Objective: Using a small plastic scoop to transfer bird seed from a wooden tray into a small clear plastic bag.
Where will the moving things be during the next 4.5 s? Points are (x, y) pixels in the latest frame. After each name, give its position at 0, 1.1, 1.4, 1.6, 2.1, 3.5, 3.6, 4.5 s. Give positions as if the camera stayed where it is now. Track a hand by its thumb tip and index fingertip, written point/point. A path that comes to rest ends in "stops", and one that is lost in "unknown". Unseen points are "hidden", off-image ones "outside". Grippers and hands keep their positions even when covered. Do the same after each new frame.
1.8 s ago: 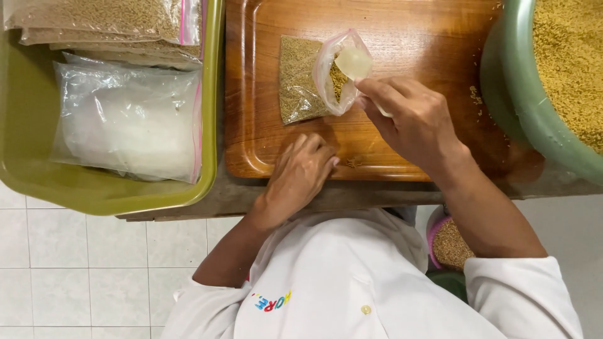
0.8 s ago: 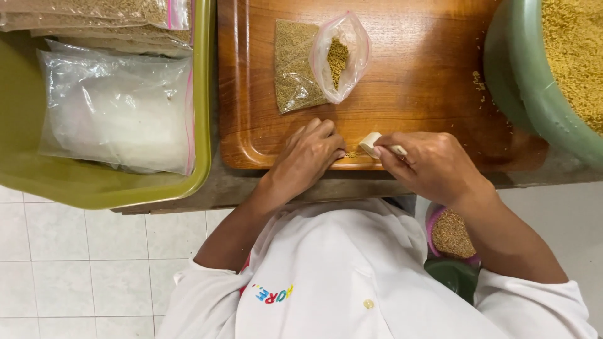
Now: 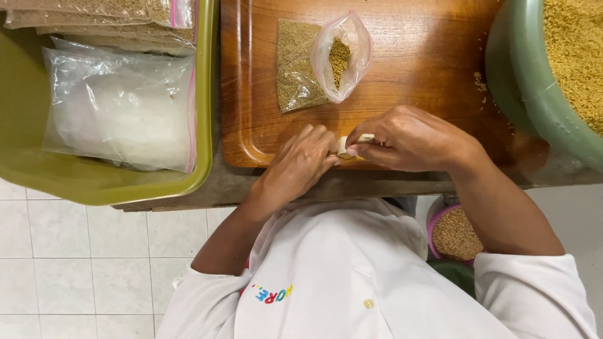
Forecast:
left hand: (338, 160)/(327, 156) (347, 185)/(346, 162) (351, 186)/(346, 163) (350, 186)/(344, 168) (350, 193)/(342, 173) (338, 174)/(339, 158) (339, 175)/(339, 160) (340, 182)/(339, 164)
right hand: (355, 150)/(365, 149) (351, 145)/(370, 154) (350, 147)/(369, 155) (350, 145)/(370, 154) (352, 142)/(364, 149) (349, 136)/(355, 138) (349, 136)/(356, 141) (349, 137)/(359, 142)

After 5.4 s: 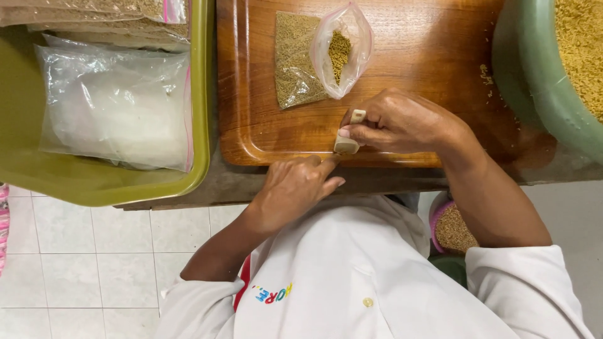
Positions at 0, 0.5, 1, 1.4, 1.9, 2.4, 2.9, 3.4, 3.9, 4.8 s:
small cream plastic scoop: (346, 143) (349, 139) (343, 139) (341, 142) (342, 141) (343, 140) (355, 134) (349, 142) (348, 121) (339, 141)
left hand: (340, 183)/(333, 167) (333, 176)/(332, 156) (334, 177)/(330, 158) (333, 178)/(330, 159) (337, 179)/(338, 157) (343, 181)/(335, 166) (336, 182)/(330, 160) (347, 186)/(343, 162) (329, 175)/(324, 153) (336, 183)/(335, 160)
right hand: (349, 131)/(364, 140) (349, 120)/(355, 131) (344, 129)/(349, 131) (342, 132)/(350, 141) (341, 130)/(351, 139) (343, 131)/(356, 139) (354, 120)/(356, 127) (349, 131)/(358, 139) (354, 112)/(357, 115) (340, 130)/(347, 138)

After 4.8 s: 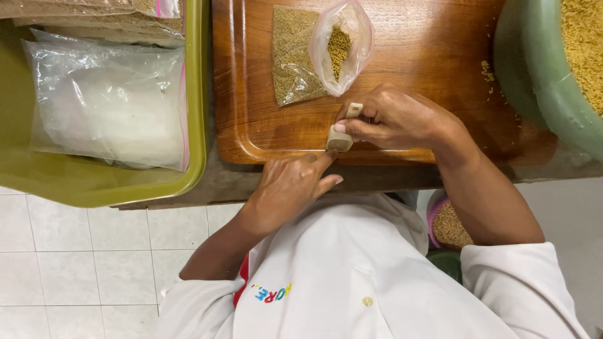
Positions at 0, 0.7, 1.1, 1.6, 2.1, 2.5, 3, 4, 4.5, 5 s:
small cream plastic scoop: (339, 139) (343, 139) (360, 125) (353, 131) (344, 124) (350, 133) (344, 138) stops
left hand: (336, 181)/(334, 158) (332, 177)/(326, 158) (334, 178)/(328, 156) (338, 177)/(336, 155) (336, 168)/(328, 140) (339, 171)/(334, 144) (342, 180)/(336, 152) (341, 176)/(338, 148) (343, 178)/(341, 155) (345, 179)/(341, 156)
right hand: (340, 128)/(347, 136) (342, 124)/(353, 132) (365, 117)/(365, 115) (361, 129)/(356, 130) (348, 118)/(360, 128) (356, 132)/(369, 136) (343, 133)/(358, 138) (343, 130)/(346, 133) (343, 129)/(364, 136) (338, 127)/(365, 135)

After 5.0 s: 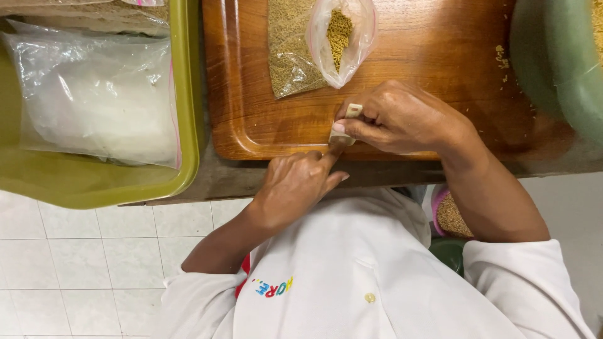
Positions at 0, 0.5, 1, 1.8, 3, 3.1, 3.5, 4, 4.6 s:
small cream plastic scoop: (341, 135) (342, 135) (340, 136) (339, 134) (358, 32) (363, 27) (424, 40) (445, 89) (535, 83)
small open zip bag of seed: (318, 41) (318, 41) (318, 41) (318, 41) (318, 41) (318, 41) (318, 41) (366, 35) (385, 44)
left hand: (344, 177)/(340, 151) (341, 175)/(335, 146) (338, 184)/(330, 159) (344, 180)/(340, 146) (330, 223)/(321, 200) (328, 216)/(322, 194) (321, 49)/(330, 24) (365, 18)/outside (372, 28)/(388, 2)
right hand: (336, 124)/(365, 133) (337, 122)/(367, 135) (337, 124)/(368, 135) (328, 123)/(350, 135) (367, 64)/(368, 52) (376, 64)/(375, 47) (441, 78)/(439, 62) (465, 54)/(456, 71) (436, 57)/(431, 60)

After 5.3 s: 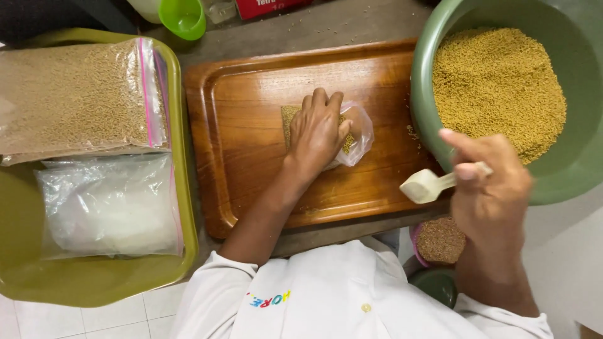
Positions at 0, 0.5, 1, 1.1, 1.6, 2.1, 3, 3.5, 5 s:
small cream plastic scoop: (426, 186) (512, 109) (374, 135) (374, 130) (433, 138) (494, 67) (489, 93) (398, 110) (386, 105)
small open zip bag of seed: (341, 134) (350, 133) (347, 136) (346, 136) (350, 134) (360, 130) (352, 132) stops
left hand: (349, 123)/(339, 97) (359, 115)/(343, 97) (345, 139)/(339, 117) (345, 138)/(342, 125) (349, 121)/(346, 118) (363, 112)/(358, 105) (351, 106)/(351, 115) (348, 103)/(349, 113) (349, 112)/(351, 110)
right hand: (464, 174)/(449, 137) (565, 106)/(554, 104) (375, 155)/(376, 150) (378, 153)/(377, 143) (451, 189)/(455, 173) (525, 70)/(518, 69) (536, 115)/(526, 111) (427, 138)/(426, 126) (409, 150)/(409, 148)

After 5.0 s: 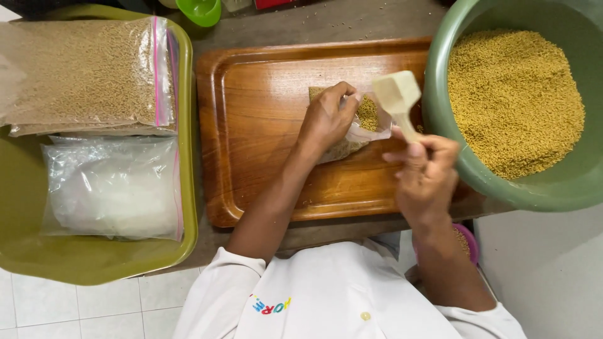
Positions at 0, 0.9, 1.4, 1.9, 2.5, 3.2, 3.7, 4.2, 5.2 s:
small cream plastic scoop: (397, 95) (476, 112) (502, 99) (438, 96) (399, 95) (491, 84) (509, 51) (481, 104) (426, 95)
right hand: (418, 142)/(418, 141) (506, 122)/(494, 129) (554, 117)/(541, 121) (493, 115)/(479, 116) (434, 130)/(429, 116) (521, 95)/(518, 94) (537, 62)/(530, 61) (534, 105)/(521, 108) (474, 111)/(462, 112)

